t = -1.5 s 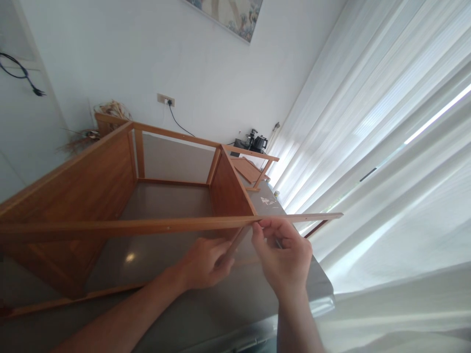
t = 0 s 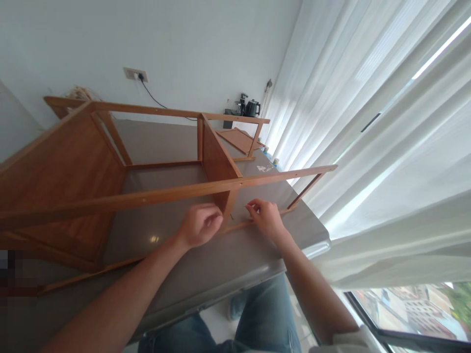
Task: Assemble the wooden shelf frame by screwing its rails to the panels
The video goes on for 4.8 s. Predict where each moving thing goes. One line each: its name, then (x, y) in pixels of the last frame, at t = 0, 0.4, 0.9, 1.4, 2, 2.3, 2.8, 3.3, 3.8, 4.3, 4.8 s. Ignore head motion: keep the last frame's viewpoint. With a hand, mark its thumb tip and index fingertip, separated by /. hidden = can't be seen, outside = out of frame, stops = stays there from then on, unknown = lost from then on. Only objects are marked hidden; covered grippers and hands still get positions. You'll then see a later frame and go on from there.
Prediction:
small metal screw: (233, 217) (237, 217) (249, 217) (276, 219) (278, 191) (276, 195) (266, 195) hidden hidden hidden hidden
left hand: (221, 217)/(217, 226) (220, 213)/(214, 224) (216, 227)/(217, 234) (238, 191)/(246, 157) (237, 187)/(243, 177) (239, 188)/(246, 176) (240, 188)/(243, 176) (241, 185)/(246, 182) (239, 181)/(241, 190) (231, 182)/(234, 193) (229, 184)/(233, 192)
right hand: (248, 207)/(247, 209) (237, 215)/(237, 214) (244, 216)/(241, 219) (257, 219)/(251, 217) (254, 197)/(245, 196) (256, 197)/(248, 195) (250, 192)/(244, 190) (248, 188)/(241, 185) (252, 188)/(244, 188) (252, 189)/(241, 190) (245, 185)/(244, 187)

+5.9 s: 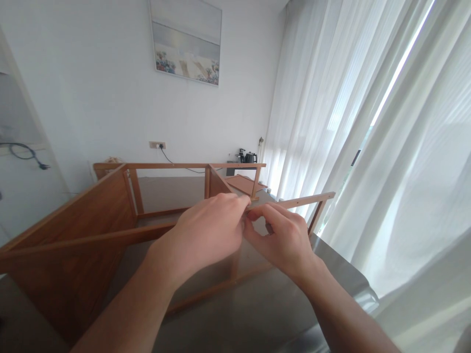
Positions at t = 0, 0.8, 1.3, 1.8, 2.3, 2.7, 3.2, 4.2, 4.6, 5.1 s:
metal hex key: hidden (270, 233) (280, 234) (278, 230) (275, 228) (282, 238) (290, 251) (265, 225) (258, 222) (257, 225)
left hand: (240, 218)/(243, 226) (240, 216)/(240, 227) (239, 215)/(241, 224) (241, 215)/(239, 226) (243, 217)/(245, 224) (244, 217)/(247, 219) (244, 220)/(250, 207) (250, 218)/(251, 208) stops
right hand: (254, 219)/(251, 222) (256, 221)/(255, 226) (256, 225)/(256, 227) (253, 222)/(252, 221) (253, 220)/(250, 218) (250, 221)/(249, 220) (294, 251)/(278, 250) (280, 237)/(281, 230) (270, 234)/(268, 228) (261, 239)/(262, 240)

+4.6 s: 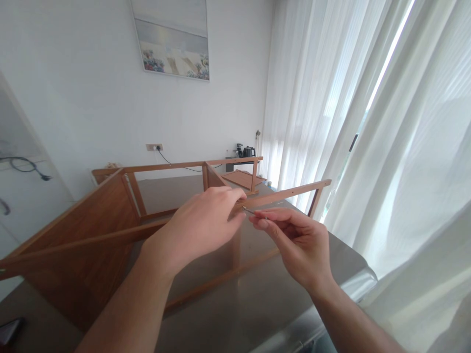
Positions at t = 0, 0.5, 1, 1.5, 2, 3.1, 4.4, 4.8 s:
right hand: (262, 222)/(260, 217) (254, 228)/(254, 228) (255, 227)/(256, 215) (252, 228)/(253, 221) (252, 234)/(249, 228) (259, 222)/(256, 214) (262, 230)/(265, 228) (261, 226)/(263, 223)

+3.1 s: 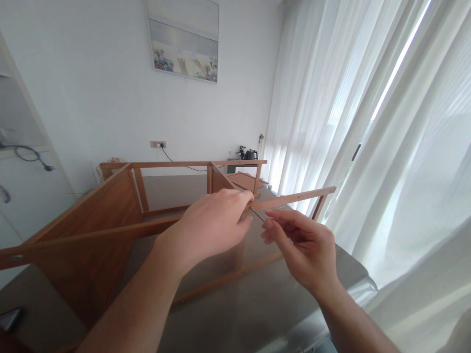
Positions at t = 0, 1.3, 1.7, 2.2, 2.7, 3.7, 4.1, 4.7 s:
left hand: (249, 214)/(252, 205) (249, 214)/(253, 204) (249, 213)/(254, 203) (248, 215)/(253, 208) (249, 216)/(251, 211) (250, 217)/(251, 212) (245, 214)/(252, 207) (236, 211)/(236, 211)
right hand: (268, 225)/(266, 216) (270, 233)/(274, 231) (269, 228)/(272, 226) (266, 231)/(270, 236) (260, 235)/(257, 229) (258, 229)/(259, 225) (259, 223)/(259, 229) (264, 214)/(258, 226)

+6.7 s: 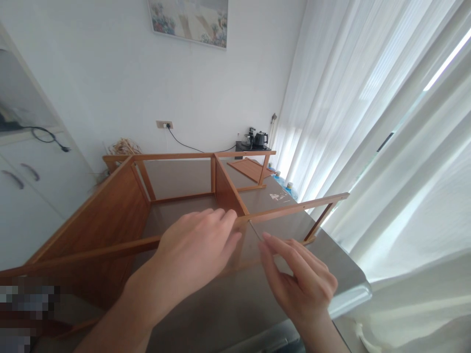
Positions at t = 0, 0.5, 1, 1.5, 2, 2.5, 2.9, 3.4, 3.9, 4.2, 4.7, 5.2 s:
right hand: (266, 247)/(263, 240) (259, 249)/(255, 244) (262, 255)/(254, 242) (256, 252)/(255, 244) (254, 249)/(254, 246) (255, 248)/(255, 246) (256, 244)/(256, 245) (262, 239)/(256, 238) (264, 240)/(260, 232) (265, 243)/(260, 236) (266, 246)/(263, 235) (264, 245)/(265, 243)

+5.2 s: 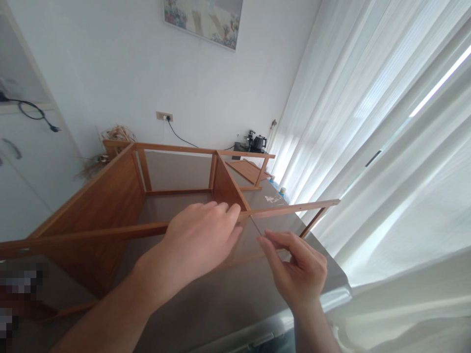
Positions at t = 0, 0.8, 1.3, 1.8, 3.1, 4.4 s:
left hand: (237, 224)/(228, 230) (238, 224)/(228, 229) (237, 224)/(229, 229) (237, 224)/(229, 229) (237, 224)/(229, 228) (246, 232)/(261, 231)
right hand: (263, 240)/(265, 237) (264, 241)/(264, 233) (263, 245)/(256, 238) (269, 250)/(258, 236) (261, 245)/(259, 238) (261, 250)/(260, 239)

